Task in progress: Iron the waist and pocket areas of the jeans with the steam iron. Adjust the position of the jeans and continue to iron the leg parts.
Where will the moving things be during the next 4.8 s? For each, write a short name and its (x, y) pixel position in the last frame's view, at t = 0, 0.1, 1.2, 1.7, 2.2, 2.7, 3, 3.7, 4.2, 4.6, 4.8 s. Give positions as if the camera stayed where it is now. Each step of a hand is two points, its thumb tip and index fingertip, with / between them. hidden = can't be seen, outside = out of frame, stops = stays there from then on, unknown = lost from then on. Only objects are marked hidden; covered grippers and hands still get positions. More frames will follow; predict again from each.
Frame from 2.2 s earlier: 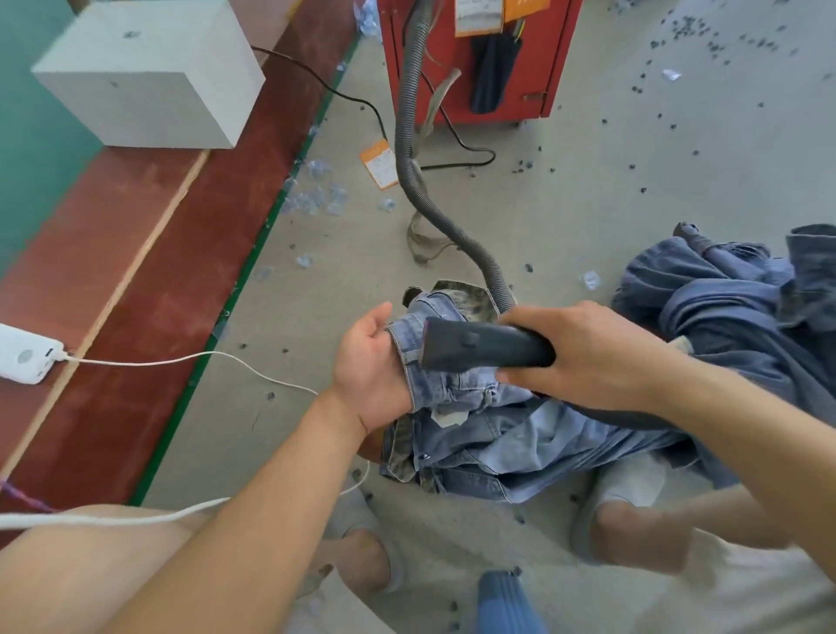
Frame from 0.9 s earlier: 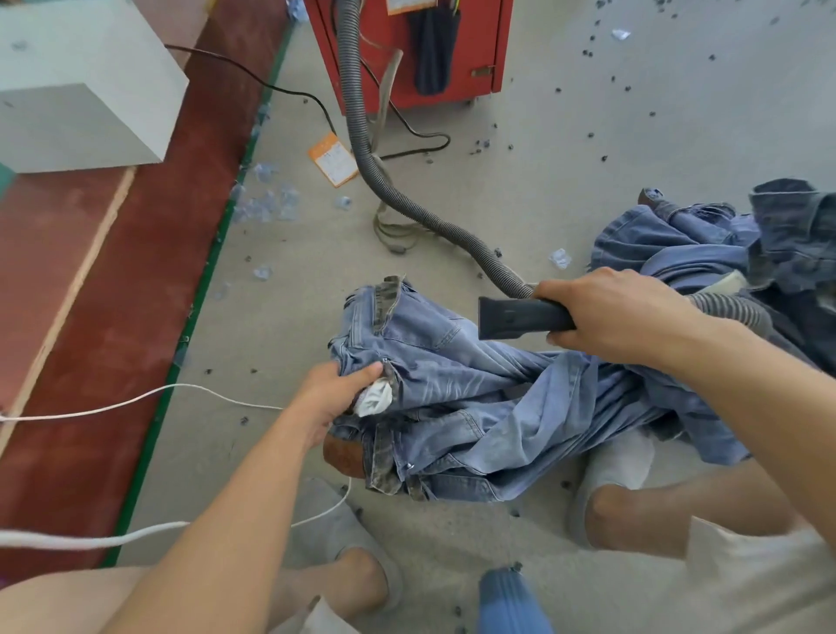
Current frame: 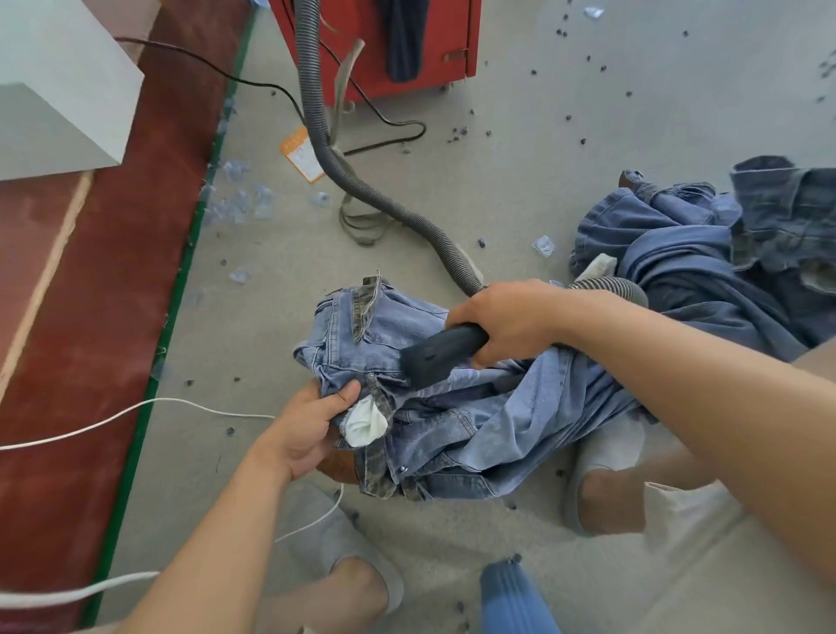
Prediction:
dark gray handheld iron head with hose: (444, 353) (438, 343) (510, 215) (485, 145) (460, 78) (494, 155) (521, 227) (542, 212) (560, 157) (546, 188) (537, 194)
blue jeans with camouflage trim: (379, 353) (372, 353) (398, 352) (433, 297) (464, 248) stops
blue jeans with brown leather patch: hidden hidden hidden (448, 381) (448, 381) (409, 422) (400, 433) (315, 530) stops
blue jeans with brown leather patch: (428, 455) (428, 455) (428, 455) (428, 455) (428, 455) (428, 455) (428, 455) (428, 455) (447, 379) (426, 382) (416, 437)
left hand: (361, 388)/(370, 370) (360, 389)/(367, 371) (348, 379)/(341, 378) unknown
right hand: (471, 358)/(453, 343) (470, 353)/(449, 334) (546, 212)/(513, 186) unknown

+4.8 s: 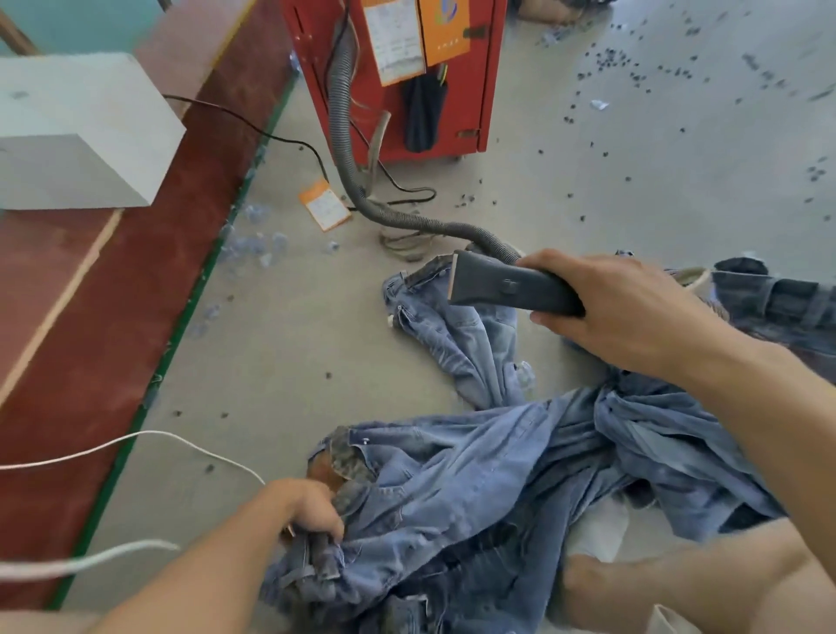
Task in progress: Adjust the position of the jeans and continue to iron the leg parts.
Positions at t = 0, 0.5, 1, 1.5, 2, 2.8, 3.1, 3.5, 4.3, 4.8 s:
dark gray handheld iron head with hose: (515, 286) (516, 323) (497, 341) (470, 326) (488, 395) (433, 403) (389, 408) (380, 424) (426, 438) (423, 393)
blue jeans with brown leather patch: (392, 497) (378, 432) (389, 443) (387, 434) (376, 454) (355, 459) (359, 480) (387, 506) (398, 485) (421, 472)
left hand: (341, 534)/(329, 522) (261, 367)/(269, 353) (350, 437)/(299, 440) (331, 438)/(318, 430) (334, 456)/(360, 449) (320, 443)/(343, 426) (311, 493)/(350, 439) (326, 452)/(393, 422) (311, 362)/(402, 366) (344, 369)/(402, 373)
right hand: (536, 312)/(516, 272) (534, 355)/(512, 299) (514, 371)/(492, 324) (483, 351)/(507, 325) (502, 401)/(495, 379) (448, 409)/(441, 381) (412, 431)/(397, 395) (401, 453)/(392, 410) (433, 467)/(474, 442) (431, 414)/(464, 399)

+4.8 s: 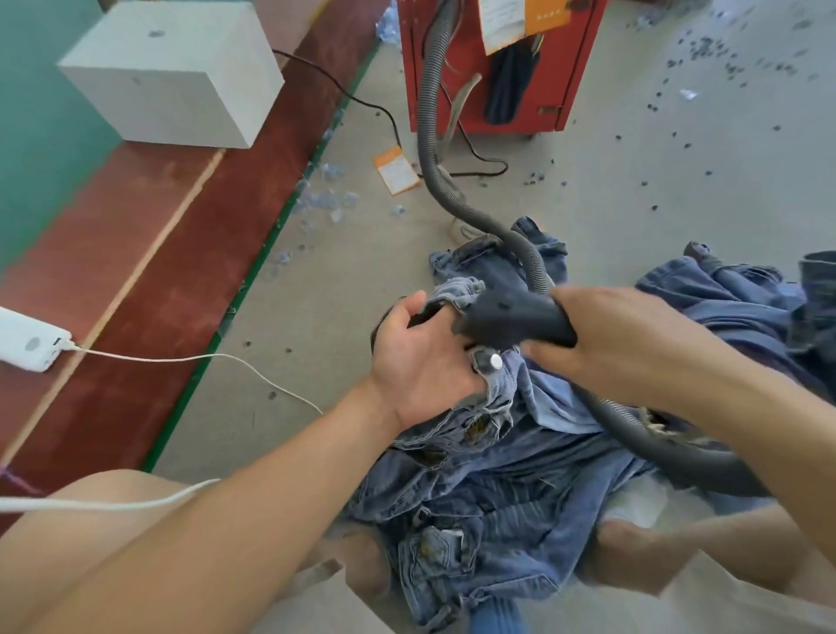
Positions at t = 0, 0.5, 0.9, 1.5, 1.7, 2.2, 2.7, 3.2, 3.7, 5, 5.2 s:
dark gray handheld iron head with hose: (517, 320) (552, 324) (556, 292) (515, 331) (560, 290) (554, 330) (564, 317) (509, 323) (519, 306) (502, 284) (531, 269)
blue jeans with brown leather patch: (496, 399) (483, 389) (484, 380) (491, 389) (496, 382) (500, 389) (467, 363) (471, 383) (468, 372) (516, 397) (500, 391)
left hand: (437, 298)/(489, 308) (471, 315)/(475, 319) (469, 308)/(479, 309) (471, 314)/(490, 317) (442, 294)/(494, 296) (434, 287)/(494, 288) (442, 330)/(447, 296) (446, 302)/(448, 296) (450, 315)/(464, 321) (496, 341)/(538, 344) (489, 336)/(485, 341)
right hand: (524, 339)/(554, 331) (560, 350)/(588, 340) (562, 318)/(584, 312) (527, 352)/(555, 339) (573, 315)/(601, 300) (568, 352)/(595, 341) (573, 341)/(600, 330) (523, 351)/(525, 321) (533, 335)/(539, 308) (487, 339)/(536, 311) (538, 319)/(547, 304)

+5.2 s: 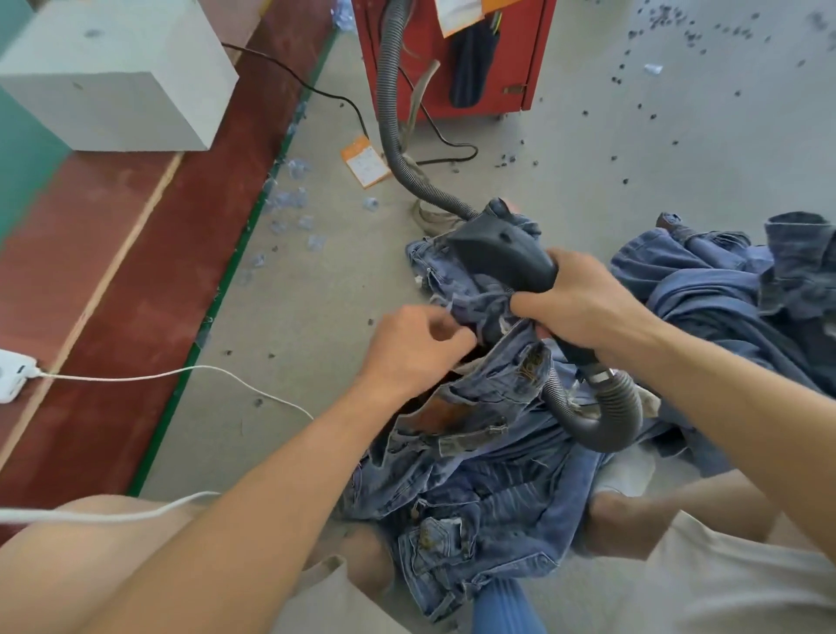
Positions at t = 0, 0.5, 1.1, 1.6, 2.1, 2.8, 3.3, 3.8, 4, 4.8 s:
dark gray handheld iron head with hose: (504, 254) (534, 254) (541, 254) (548, 272) (528, 273) (536, 262) (506, 245) (539, 200) (537, 195) (507, 277)
blue jeans with brown leather patch: (483, 379) (490, 383) (474, 398) (473, 396) (475, 378) (471, 402) (469, 389) (459, 338) (474, 337) (444, 379)
left hand: (468, 325)/(464, 330) (488, 320)/(478, 341) (485, 319)/(477, 335) (465, 303)/(469, 313) (445, 273)/(485, 288) (413, 266)/(499, 322) (399, 256)/(477, 285) (518, 374)/(481, 359) (485, 359)/(495, 375) (430, 400)/(449, 362)
right hand: (515, 304)/(523, 288) (540, 300)/(549, 293) (560, 290)/(567, 274) (570, 298)/(591, 279) (541, 308)/(566, 287) (561, 300)/(562, 278) (480, 315)/(529, 282) (529, 253)/(540, 250) (532, 242)/(545, 243) (515, 306)/(530, 292)

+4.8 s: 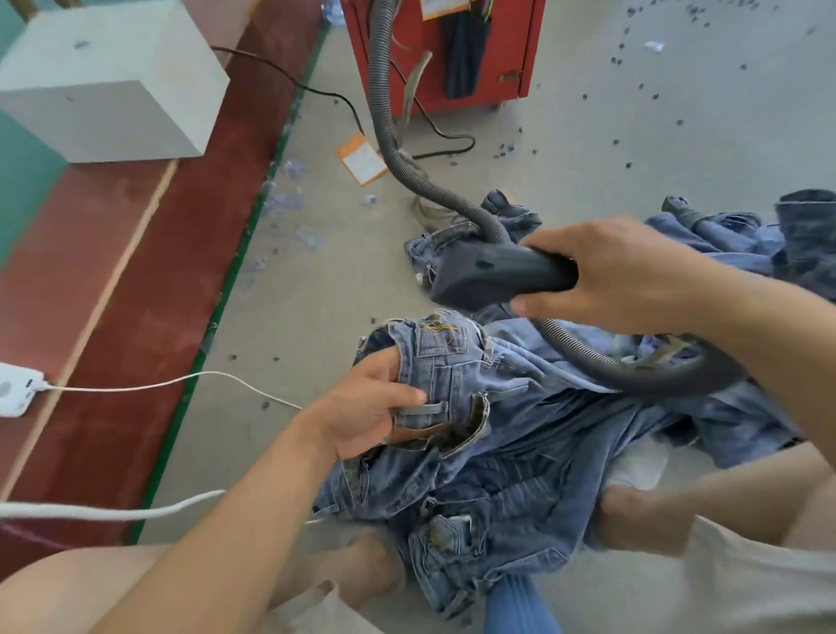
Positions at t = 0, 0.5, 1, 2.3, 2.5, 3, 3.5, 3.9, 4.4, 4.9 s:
dark gray handheld iron head with hose: (502, 273) (549, 329) (493, 357) (533, 364) (491, 318) (496, 308) (509, 271) (510, 286) (542, 246) (559, 311)
blue jeans with brown leather patch: (444, 379) (416, 391) (406, 384) (414, 376) (412, 375) (417, 362) (434, 369) (490, 384) (490, 373) (485, 378)
left hand: (429, 401)/(449, 361) (382, 388)/(409, 376) (386, 376)/(411, 368) (391, 370)/(413, 358) (392, 369)/(411, 355) (396, 357)/(422, 337) (399, 360)/(419, 356) (513, 363)/(505, 375) (491, 347)/(505, 347) (474, 343)/(493, 347)
right hand: (512, 303)/(527, 288) (575, 331)/(552, 314) (532, 362)/(517, 344) (567, 358)/(546, 348) (512, 339)/(508, 306) (522, 345)/(535, 323) (527, 320)/(540, 294) (534, 326)/(536, 307) (555, 275)/(570, 251) (589, 325)/(576, 307)

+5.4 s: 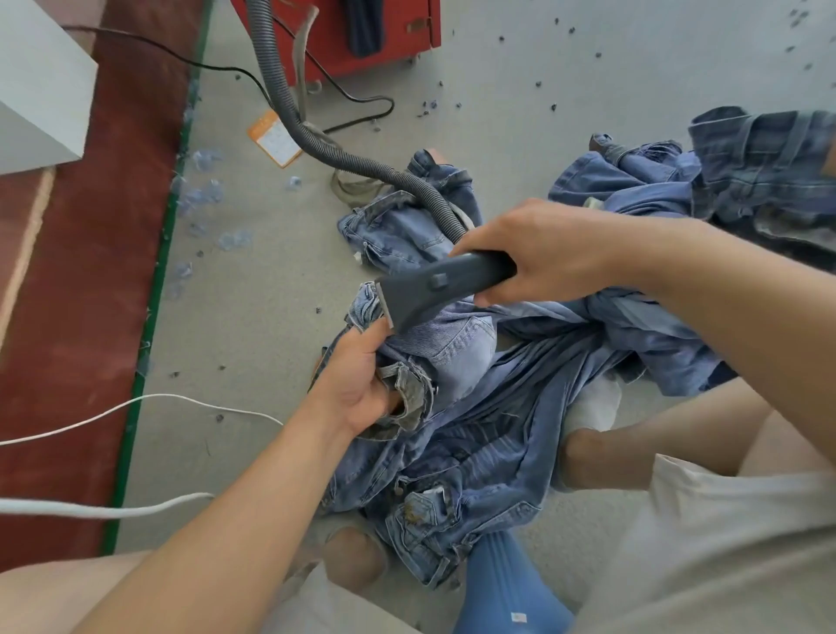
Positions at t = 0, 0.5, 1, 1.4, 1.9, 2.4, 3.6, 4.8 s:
dark gray handheld iron head with hose: (444, 286) (473, 280) (431, 311) (429, 261) (429, 255) (403, 299) (414, 246) (451, 242)
blue jeans with brown leather patch: (425, 359) (386, 350) (397, 352) (384, 344) (380, 339) (382, 349) (387, 342) (384, 341)
left hand: (410, 315)/(427, 320) (322, 298)/(367, 316) (335, 301)/(389, 298) (298, 280)/(371, 281) (300, 282)/(366, 293) (302, 259)/(369, 270) (316, 254)/(393, 270) (307, 255)/(387, 275)
right hand: (478, 295)/(461, 277) (502, 292)/(483, 273) (450, 322)/(453, 302) (443, 280)/(472, 269) (442, 279)/(470, 265) (418, 321)/(434, 293) (432, 274)/(443, 252) (473, 260)/(478, 239)

